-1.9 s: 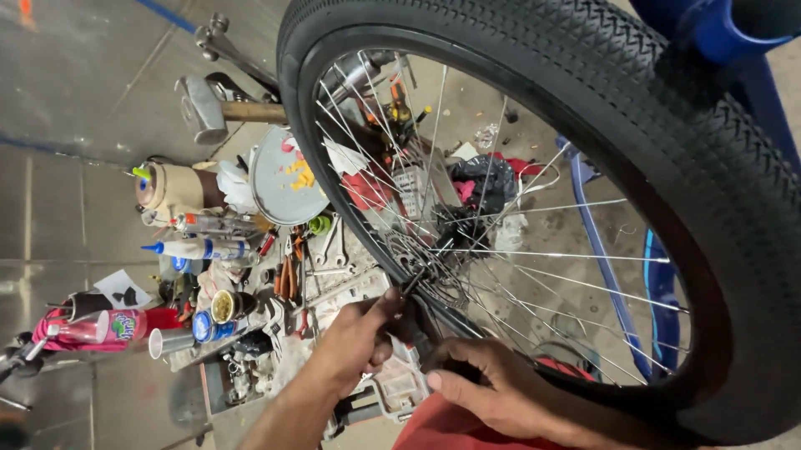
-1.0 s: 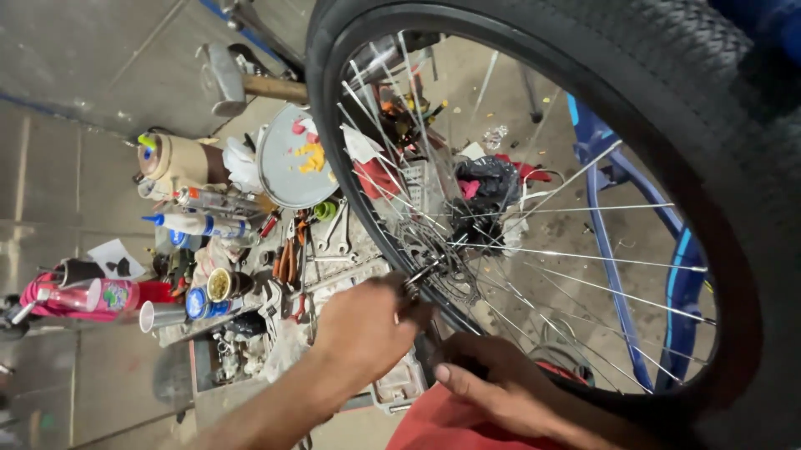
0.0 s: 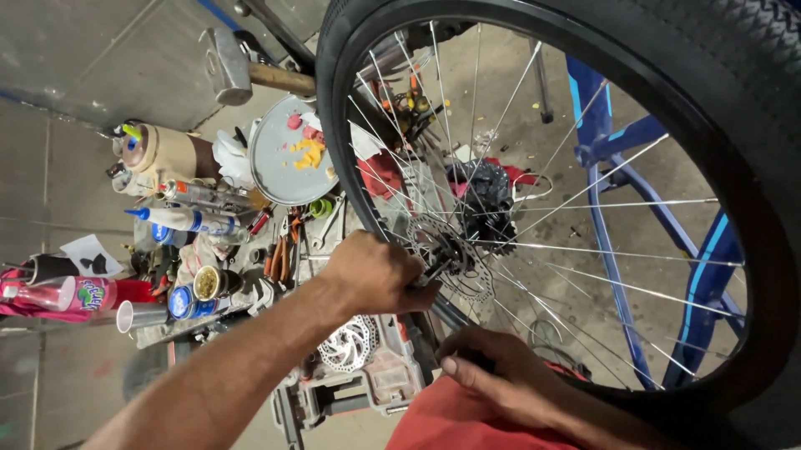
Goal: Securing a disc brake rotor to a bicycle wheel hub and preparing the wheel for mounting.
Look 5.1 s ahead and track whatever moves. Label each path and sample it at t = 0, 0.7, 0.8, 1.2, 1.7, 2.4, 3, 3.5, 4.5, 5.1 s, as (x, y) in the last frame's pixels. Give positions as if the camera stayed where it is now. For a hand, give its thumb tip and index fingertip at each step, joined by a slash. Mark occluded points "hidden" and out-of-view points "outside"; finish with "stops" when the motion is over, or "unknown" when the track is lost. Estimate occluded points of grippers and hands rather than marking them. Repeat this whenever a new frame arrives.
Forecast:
bicycle wheel with black tire and disc rotor: (498, 225) (484, 228) (478, 226) (470, 226) (458, 235) (380, 251) (378, 267) (393, 244) (450, 218) (455, 226)
folding hex key multi-tool: (421, 278) (416, 283) (397, 293) (402, 334) (403, 335) (380, 363) (338, 374) (319, 357) (384, 290) (389, 289)
left hand: (440, 286)/(396, 289) (420, 316)/(385, 304) (414, 301)/(380, 320) (416, 337)/(417, 310) (415, 323)/(431, 325) (388, 362)/(387, 337) (343, 372)/(338, 352) (326, 354)/(329, 332) (403, 291)/(417, 284) (406, 292)/(418, 281)
right hand: (446, 364)/(444, 365) (438, 357)/(440, 361) (453, 355)/(462, 368) (471, 359)/(466, 360) (484, 357)/(471, 348) (411, 364)/(414, 360) (358, 296)/(353, 292) (351, 318)/(355, 304) (412, 316)/(398, 321) (409, 320)/(394, 322)

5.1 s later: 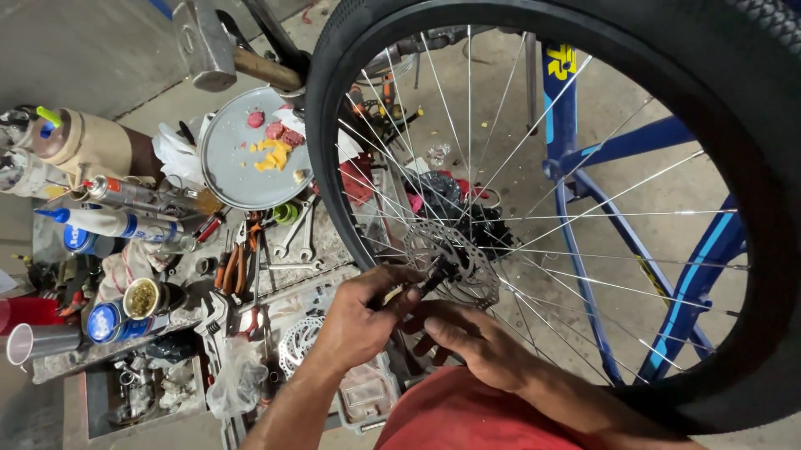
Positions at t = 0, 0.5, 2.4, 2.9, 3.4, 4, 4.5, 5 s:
bicycle wheel with black tire and disc rotor: (498, 222) (514, 232) hidden hidden (510, 216) (522, 210) stops
folding hex key multi-tool: (394, 294) (395, 294) hidden hidden (382, 279) (385, 281) (388, 282) (403, 277)

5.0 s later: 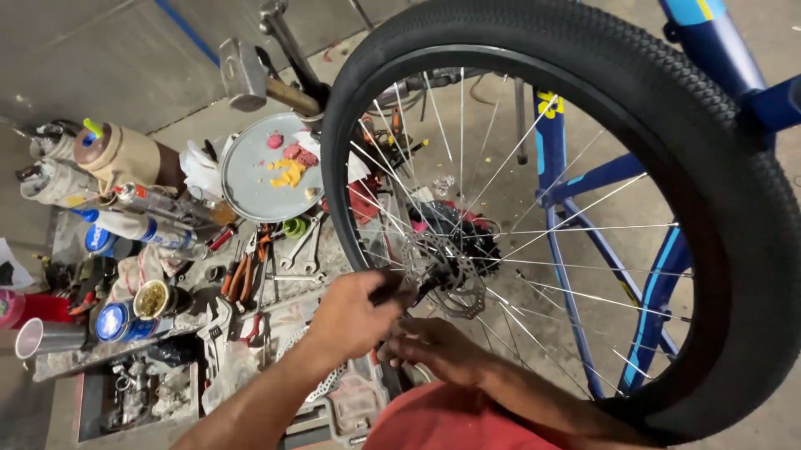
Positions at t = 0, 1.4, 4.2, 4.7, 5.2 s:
bicycle wheel with black tire and disc rotor: (488, 235) (494, 243) (495, 253) (497, 249) (499, 245)
folding hex key multi-tool: (388, 292) (400, 295) (394, 297) (393, 289) (389, 268)
left hand: (410, 299)/(415, 291) (399, 306)/(383, 306) (397, 307)/(389, 297) (385, 306)/(396, 272) (373, 296)/(371, 296)
right hand: (390, 344)/(380, 351) (402, 376)/(401, 381) (408, 366)/(395, 363) unknown

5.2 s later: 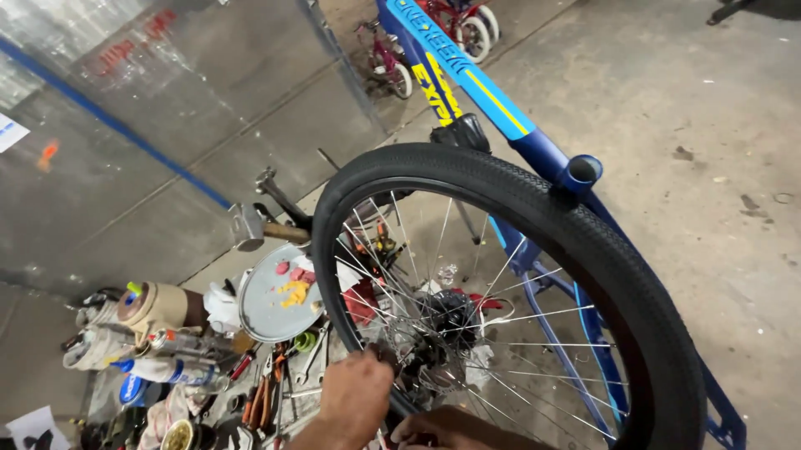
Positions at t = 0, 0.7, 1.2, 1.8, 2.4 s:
folding hex key multi-tool: (383, 360) (397, 374) (402, 362) (411, 350) (414, 395)
left hand: (372, 390)/(371, 390) (383, 381)/(374, 401) (406, 359)/(391, 382) (410, 370)/(380, 384) (423, 386)/(423, 418)
right hand: outside/(398, 446) outside (402, 448)/outside outside (430, 436)/(429, 443)

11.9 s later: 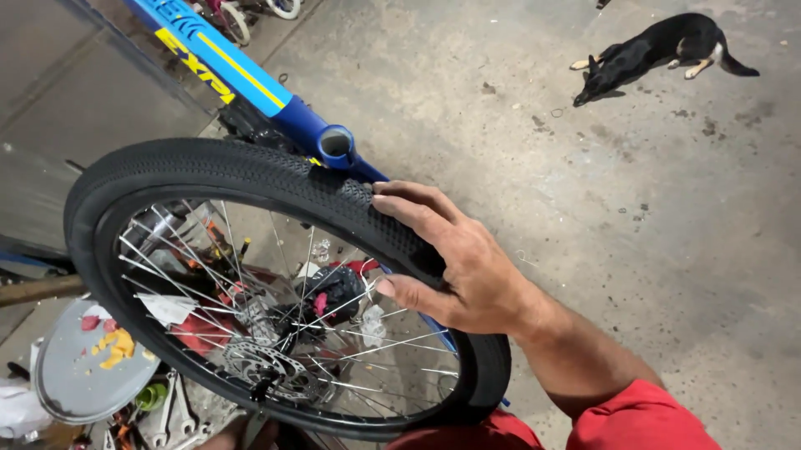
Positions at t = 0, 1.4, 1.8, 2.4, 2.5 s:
bicycle wheel with black tire and disc rotor: (285, 306) (312, 285) (294, 288) (258, 330) (256, 331)

